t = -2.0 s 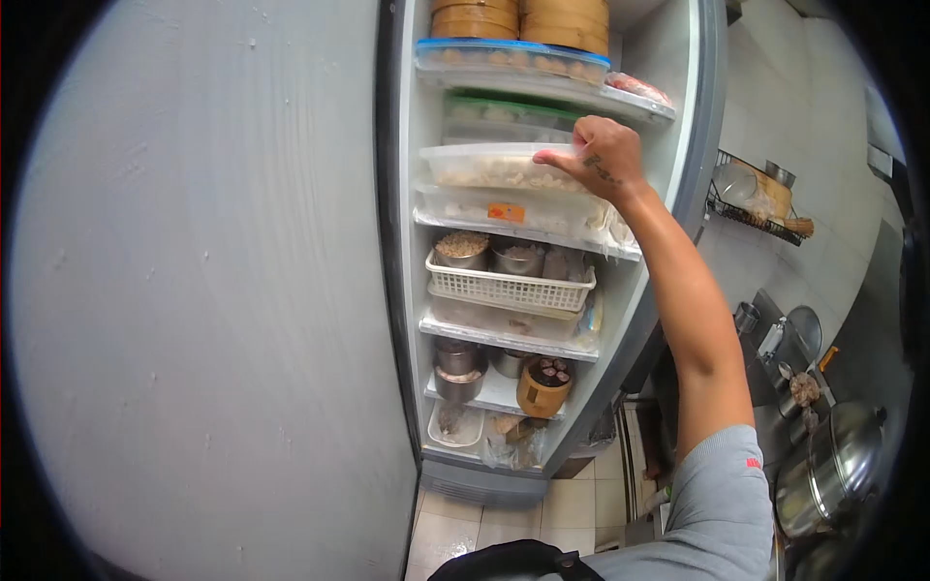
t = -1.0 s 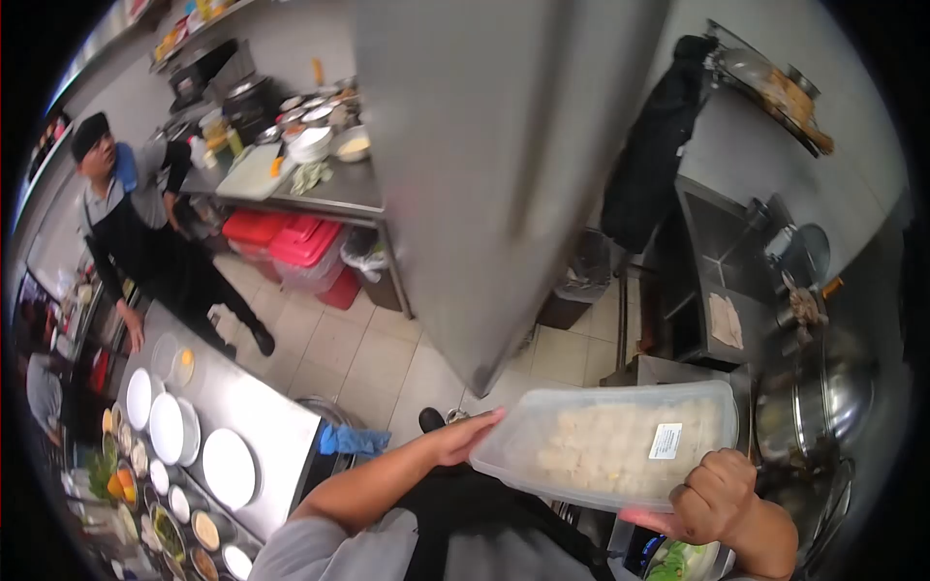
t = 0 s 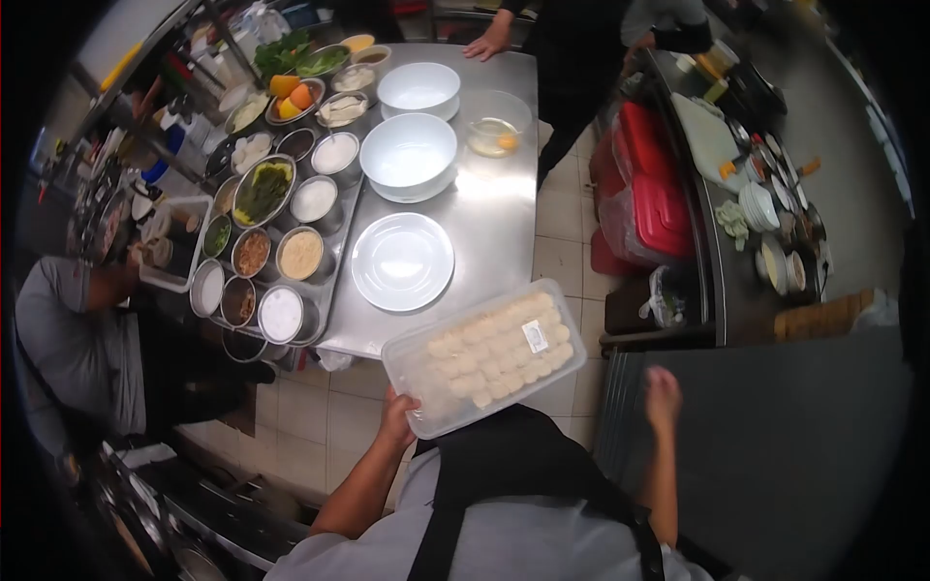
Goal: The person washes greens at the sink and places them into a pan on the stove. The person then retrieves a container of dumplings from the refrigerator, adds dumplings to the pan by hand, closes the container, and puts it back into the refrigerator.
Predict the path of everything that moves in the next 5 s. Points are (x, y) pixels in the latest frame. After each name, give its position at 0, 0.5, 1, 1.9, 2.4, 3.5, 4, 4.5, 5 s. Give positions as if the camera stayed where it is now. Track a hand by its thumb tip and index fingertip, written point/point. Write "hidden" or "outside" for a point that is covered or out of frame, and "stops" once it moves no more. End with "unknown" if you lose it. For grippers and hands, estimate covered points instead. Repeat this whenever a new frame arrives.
clear plastic dumpling container: (484, 360) (484, 324) (491, 301) (485, 310) (493, 347) (473, 306) (479, 294) stops
clear plastic lid with white label: (485, 356) (489, 317) (499, 300) (546, 209) (548, 231) hidden hidden hidden hidden
left hand: (415, 405)/(420, 369) (450, 391)/(429, 370) (472, 373)/(447, 366) (481, 388)/(469, 377) (493, 445)/(475, 424) (460, 388)/(452, 378) (478, 334)/(455, 340) (461, 301)/(466, 315) (461, 292)/(460, 312)
right hand: (658, 383)/(661, 377) (503, 239)/(513, 224) (489, 223)/(500, 207) (593, 127)/(598, 128) (547, 183)/(550, 172) (512, 212)/(523, 218) (526, 230)/(526, 205) (523, 227)/(522, 206) unknown

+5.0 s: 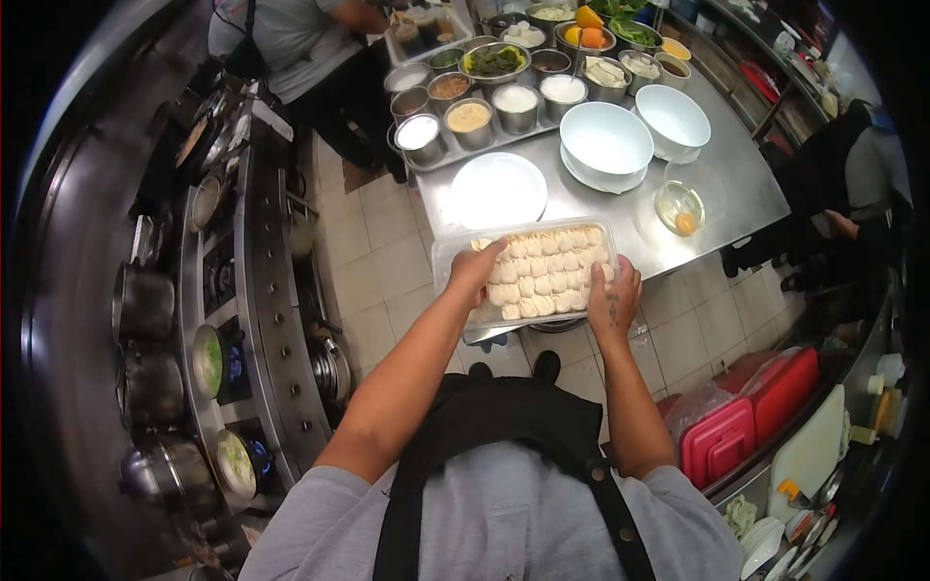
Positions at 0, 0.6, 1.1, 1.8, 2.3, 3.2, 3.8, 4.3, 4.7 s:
handful of white dumplings: hidden hidden hidden (490, 257) (488, 257) (432, 257) (251, 397) (211, 445) (196, 412)
left hand: (505, 242)/(495, 258) (509, 242)/(503, 249) (518, 264)/(507, 249) (506, 253)/(503, 247) (499, 256)/(499, 248) (422, 249)/(427, 240) (243, 399)/(247, 386) (207, 446)/(208, 441) (190, 416)/(193, 415)

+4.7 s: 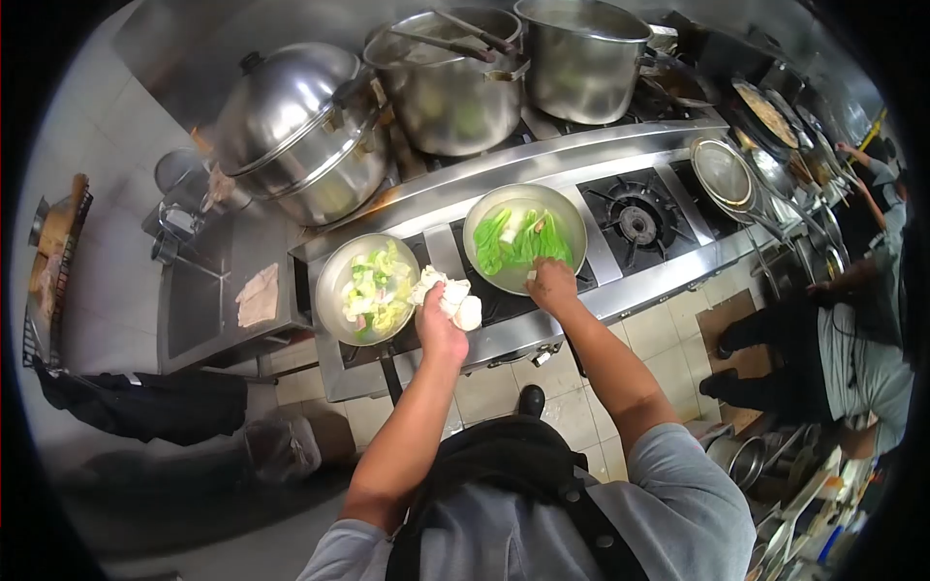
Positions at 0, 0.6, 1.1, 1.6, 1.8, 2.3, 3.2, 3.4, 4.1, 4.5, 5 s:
handful of white dumplings: (449, 298) (473, 253) (498, 255) (504, 279) (498, 265) (496, 262) (492, 267) (475, 262) (512, 263) (520, 263) (492, 277)
left hand: (438, 285)/(439, 278) (464, 246)/(468, 245) (494, 246)/(496, 246) (491, 259)/(496, 258) (478, 259)/(487, 257) (503, 262)/(482, 255) (503, 264)/(488, 260) (496, 264)/(478, 258) (513, 262)/(510, 258) (518, 262)/(522, 258) (501, 282)/(493, 271)
right hand: (526, 282)/(540, 268) (536, 261)/(541, 247) (507, 262)/(509, 248) (510, 282)/(509, 262) (514, 257)/(514, 247) (518, 255)/(518, 248) (519, 263)/(515, 256) (515, 258)/(520, 247) (522, 274)/(510, 250) (535, 264)/(519, 250) (553, 267)/(544, 252)

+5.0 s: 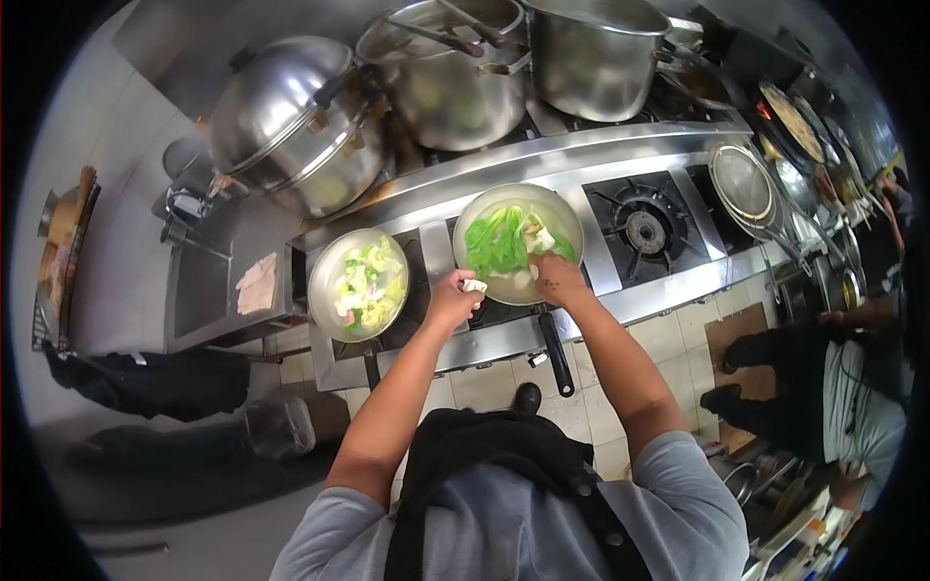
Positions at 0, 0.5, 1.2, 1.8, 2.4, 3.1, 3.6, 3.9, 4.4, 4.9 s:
handful of white dumplings: (474, 286) (482, 239) hidden hidden hidden hidden hidden hidden hidden hidden
left hand: (482, 293)/(476, 279) (483, 241)/(482, 226) (662, 440)/(684, 411) outside outside outside outside outside outside outside
right hand: (541, 278)/(534, 261) (568, 464)/(586, 450) outside outside outside outside outside outside outside outside

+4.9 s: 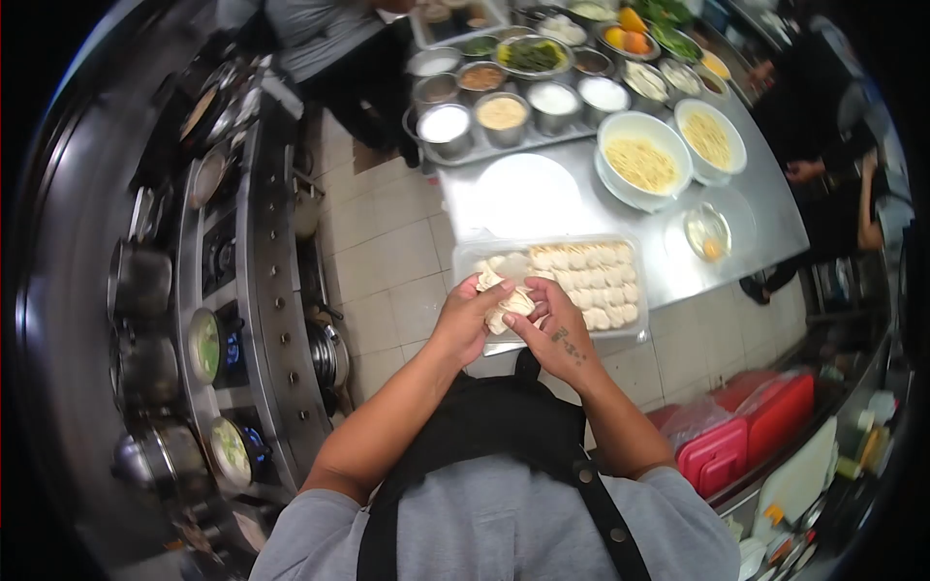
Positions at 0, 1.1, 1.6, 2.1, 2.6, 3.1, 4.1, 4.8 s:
small handful of white dumplings: (504, 298) (200, 409) (198, 408) (206, 383) (204, 398) (202, 357) hidden hidden
left hand: (505, 283)/(507, 277) (191, 404)/(199, 403) (190, 402)/(196, 403) (198, 372)/(201, 381) (205, 393)/(201, 393) (207, 360)/(204, 356) (353, 276)/(358, 262) (551, 272)/(547, 281)
right hand: (514, 320)/(531, 288) (192, 394)/(197, 391) (197, 356)/(194, 350) (201, 366)/(202, 363) (178, 356)/(175, 348) (273, 344)/(267, 330) (567, 284)/(582, 268) (643, 287)/(652, 287)

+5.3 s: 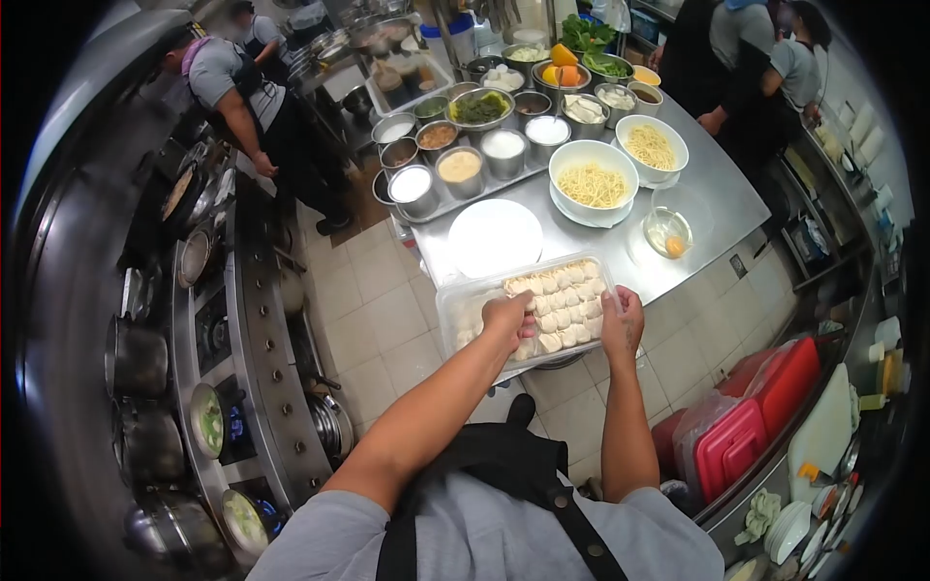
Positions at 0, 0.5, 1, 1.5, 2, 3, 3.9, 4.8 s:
clear plastic dumpling container: (526, 314) (528, 315) (522, 321) (522, 321) (522, 321) (522, 321) (522, 321) (522, 340)
white dumpling: hidden hidden hidden (510, 295) (426, 321) hidden hidden hidden
left hand: (531, 292)/(529, 300) (528, 302)/(520, 292) (526, 307)/(524, 300) (512, 304)/(513, 291) (430, 333)/(430, 311) (193, 436)/(185, 434) (411, 345)/(415, 339) (437, 366)/(445, 342)
right hand: (607, 294)/(618, 291) (606, 297)/(616, 295) (516, 292)/(517, 272) (520, 287)/(521, 268) (534, 285)/(537, 293) (283, 345)/(290, 343) (654, 316)/(658, 317) (760, 366)/(754, 362)

